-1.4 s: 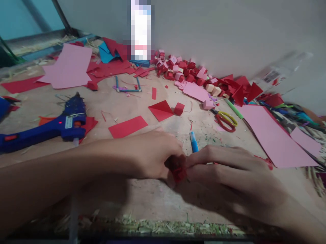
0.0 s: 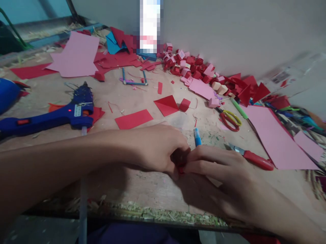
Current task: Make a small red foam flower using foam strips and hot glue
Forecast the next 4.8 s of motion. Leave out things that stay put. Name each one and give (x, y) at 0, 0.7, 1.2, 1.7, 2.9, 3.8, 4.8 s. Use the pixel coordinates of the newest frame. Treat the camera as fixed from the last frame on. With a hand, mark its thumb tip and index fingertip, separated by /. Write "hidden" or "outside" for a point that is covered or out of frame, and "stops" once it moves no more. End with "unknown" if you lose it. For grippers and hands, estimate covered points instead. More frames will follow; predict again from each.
small folded red foam ring: (181, 168) (180, 167) (180, 167) (181, 167) (181, 168) (189, 154) (187, 139)
left hand: (177, 175)/(176, 170) (175, 172)/(177, 172) (174, 170)/(176, 172) (171, 168)/(178, 172) (177, 176)/(178, 169) (189, 169)/(184, 160) (189, 146)/(180, 141)
right hand: (192, 177)/(185, 184) (187, 179)/(193, 191) (189, 180)/(192, 191) (188, 182)/(193, 192) (193, 178)/(185, 183) (197, 158)/(194, 162) (192, 142)/(194, 145)

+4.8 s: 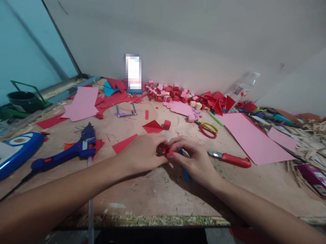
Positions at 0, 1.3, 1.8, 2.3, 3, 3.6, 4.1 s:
blue hot glue gun: (76, 148) (76, 148) (64, 132) (102, 158) (126, 164) stops
small folded red foam ring: (168, 152) (181, 141) (177, 144) (174, 149) (171, 156) stops
left hand: (171, 158)/(165, 155) (67, 156)/(70, 144) (60, 142)/(66, 123) (107, 169)/(119, 152) (132, 179)/(143, 166) (130, 179)/(141, 170) (131, 178)/(141, 168)
right hand: (169, 154)/(171, 156) (180, 140)/(177, 140) (177, 141)/(175, 142) (174, 149)/(173, 149) (170, 157)/(170, 155) stops

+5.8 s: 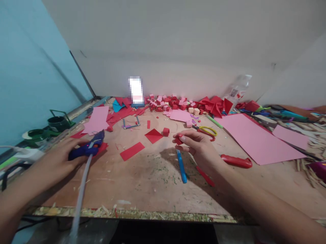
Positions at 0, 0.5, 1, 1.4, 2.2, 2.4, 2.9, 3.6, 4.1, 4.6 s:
red foam cube: (166, 132) (166, 132) (166, 132) (170, 142) (170, 147) (171, 148) (174, 150) (174, 148) (169, 142) (169, 142)
small folded red foam ring: (179, 140) (182, 136) (185, 137) (183, 143) (174, 147) (175, 148) hidden hidden (174, 143) (174, 143)
right hand: (179, 136)/(179, 136) (183, 133)/(184, 133) (184, 132)/(183, 134) (181, 141)/(181, 145) (180, 148)/(176, 152) (179, 149)/(176, 152) (180, 151)/(176, 145) (176, 149)/(172, 139) (176, 144)/(175, 142) (178, 147)/(177, 144)

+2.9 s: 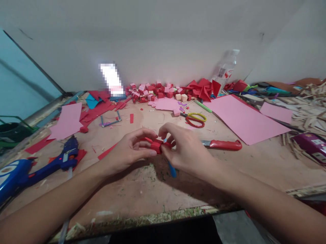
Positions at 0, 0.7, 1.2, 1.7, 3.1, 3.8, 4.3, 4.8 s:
red foam cube: (157, 146) (156, 144) (147, 137) (149, 138) (143, 143) (143, 144) (144, 146) (144, 147)
left hand: (159, 153)/(156, 140) (158, 150)/(151, 141) (152, 138)/(149, 138) (151, 138)/(147, 136) (154, 149)/(157, 142) (152, 146)/(156, 143) (153, 146)/(157, 144) (152, 148)/(158, 143)
right hand: (165, 145)/(159, 139) (161, 143)/(156, 133) (158, 139)/(157, 136) (161, 142)/(160, 139) (150, 143)/(151, 138) (147, 145)/(150, 139) (147, 145)/(149, 140) (147, 147)/(148, 139)

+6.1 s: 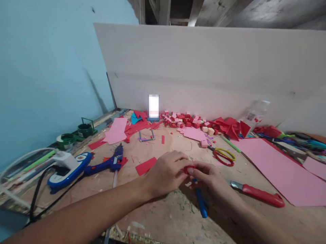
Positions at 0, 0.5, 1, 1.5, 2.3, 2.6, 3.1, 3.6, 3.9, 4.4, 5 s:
red foam cube: (188, 169) (188, 169) (184, 162) (183, 163) (183, 163) (184, 162) (189, 169) stops
left hand: (188, 172)/(195, 168) (188, 173)/(194, 169) (183, 167)/(187, 161) (183, 169)/(186, 164) (183, 168)/(186, 162) (185, 169)/(187, 163) (187, 170)/(195, 168) (186, 171)/(194, 168) stops
right hand: (186, 168)/(184, 170) (186, 168)/(184, 170) (196, 159)/(195, 158) (195, 161)/(202, 164) (195, 160)/(198, 169) (195, 157)/(196, 171) (187, 170)/(183, 170) stops

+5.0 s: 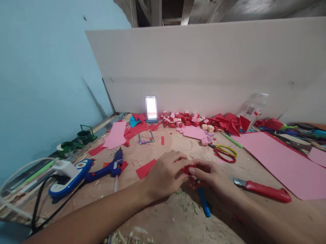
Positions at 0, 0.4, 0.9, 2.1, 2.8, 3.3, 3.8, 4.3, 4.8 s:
red foam cube: (189, 169) (190, 169) (190, 169) (175, 144) (175, 150) (179, 169) stops
folded red foam triangle: hidden hidden hidden (176, 163) (191, 148) (194, 148) (193, 152) (192, 150) (199, 149)
wide rectangular red foam strip: (146, 169) (146, 169) (146, 169) (146, 169) (146, 169) (146, 169) (146, 169) (148, 170) (194, 159)
left hand: (188, 173)/(195, 167) (188, 173)/(195, 166) (187, 172)/(195, 166) (175, 150)/(177, 142) (173, 156)/(177, 151) (183, 178)/(189, 166) (150, 135)/(152, 135) (150, 173)/(153, 166) (187, 157)/(176, 154)
right hand: (187, 169)/(185, 170) (186, 169)/(186, 170) (186, 167)/(187, 171) (181, 169)/(179, 166) (195, 153)/(193, 156) (201, 150)/(198, 144) (200, 154)/(195, 150) (195, 157)/(191, 158) (183, 170)/(183, 170)

